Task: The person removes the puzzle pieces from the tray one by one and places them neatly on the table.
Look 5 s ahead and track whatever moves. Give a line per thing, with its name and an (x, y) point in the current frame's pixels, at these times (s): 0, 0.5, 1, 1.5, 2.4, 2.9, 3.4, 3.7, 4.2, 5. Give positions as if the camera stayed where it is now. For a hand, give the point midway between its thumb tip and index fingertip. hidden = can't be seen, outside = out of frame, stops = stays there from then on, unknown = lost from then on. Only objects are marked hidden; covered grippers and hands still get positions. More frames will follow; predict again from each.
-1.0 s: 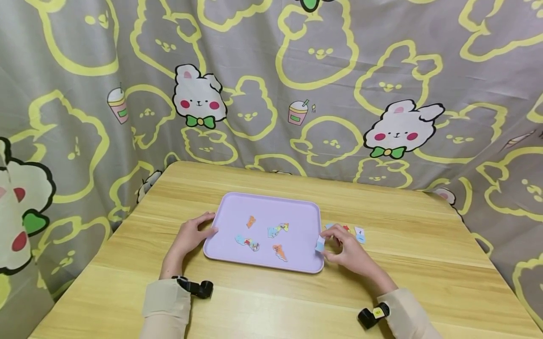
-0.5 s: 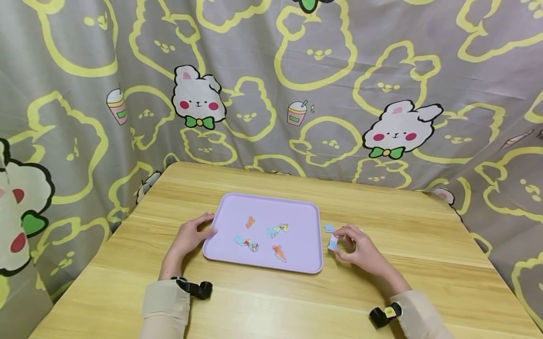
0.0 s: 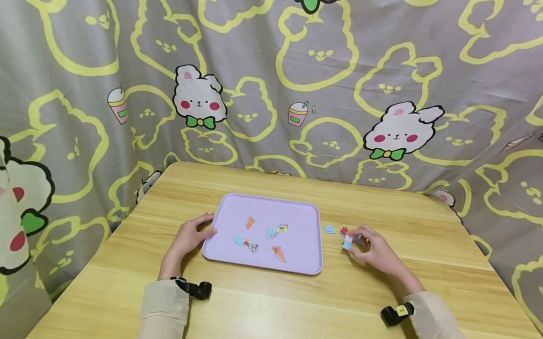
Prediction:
light blue and white rectangular puzzle piece: (348, 242) (359, 242) (371, 241) stops
right hand: (349, 246) (361, 245) (372, 244) (375, 242) (375, 241) (372, 240) (346, 242) (331, 243) (303, 250) (280, 257)

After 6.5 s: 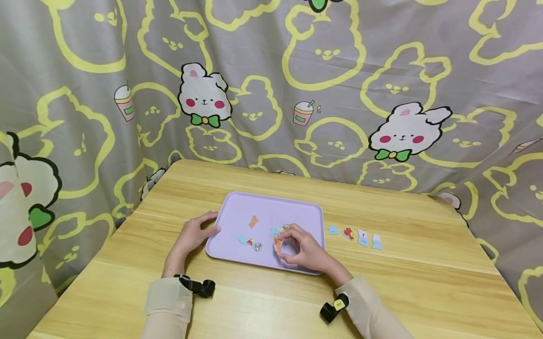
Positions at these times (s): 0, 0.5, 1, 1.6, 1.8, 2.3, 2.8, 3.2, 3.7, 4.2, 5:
long orange puzzle piece: (278, 246) (287, 244) (301, 243) (317, 243) (322, 244) (335, 246) stops
right hand: (279, 251) (288, 248) (301, 248) (317, 248) (323, 249) (336, 250) (337, 251) (338, 251) (337, 252) (324, 243) (287, 236)

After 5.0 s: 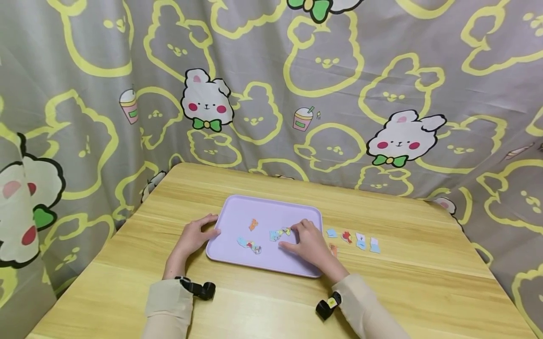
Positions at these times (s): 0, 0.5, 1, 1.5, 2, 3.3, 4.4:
blue and yellow cartoon puzzle piece: (280, 234) (280, 236) (277, 241) (273, 243) (274, 243) (292, 243) (316, 249)
right hand: (286, 240) (281, 240) (277, 244) (273, 247) (274, 247) (291, 246) (317, 252)

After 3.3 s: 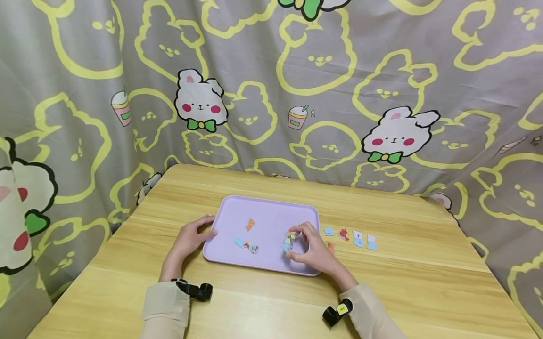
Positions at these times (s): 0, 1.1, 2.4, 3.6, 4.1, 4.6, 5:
blue and yellow cartoon puzzle piece: (288, 242) (313, 247) (345, 255) stops
right hand: (288, 245) (314, 250) (347, 256) (348, 258) (332, 255) (297, 249) (268, 248)

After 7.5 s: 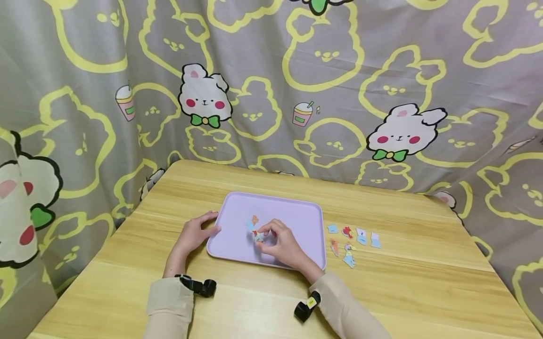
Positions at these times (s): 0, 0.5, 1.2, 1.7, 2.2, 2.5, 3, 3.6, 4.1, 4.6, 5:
blue and red cartoon puzzle piece: (255, 233) (264, 233) (278, 233) (294, 233) (310, 235) (318, 236) (340, 242) (361, 249) (364, 251) (363, 255) (363, 257)
right hand: (257, 242) (266, 242) (279, 241) (295, 241) (310, 243) (319, 245) (342, 250) (363, 258) (368, 261) (366, 264) (367, 265)

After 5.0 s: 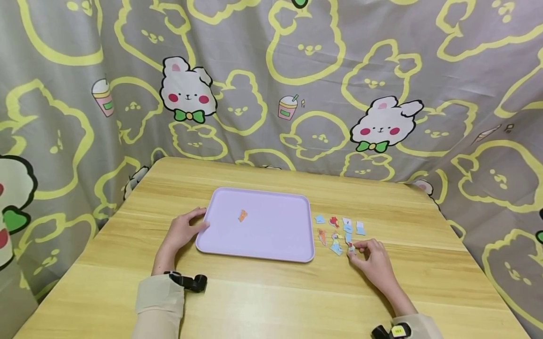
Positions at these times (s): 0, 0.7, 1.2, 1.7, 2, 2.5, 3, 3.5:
right hand: (354, 252) (352, 248) (320, 241) (287, 232) (272, 228) (251, 225) (243, 220) (241, 219)

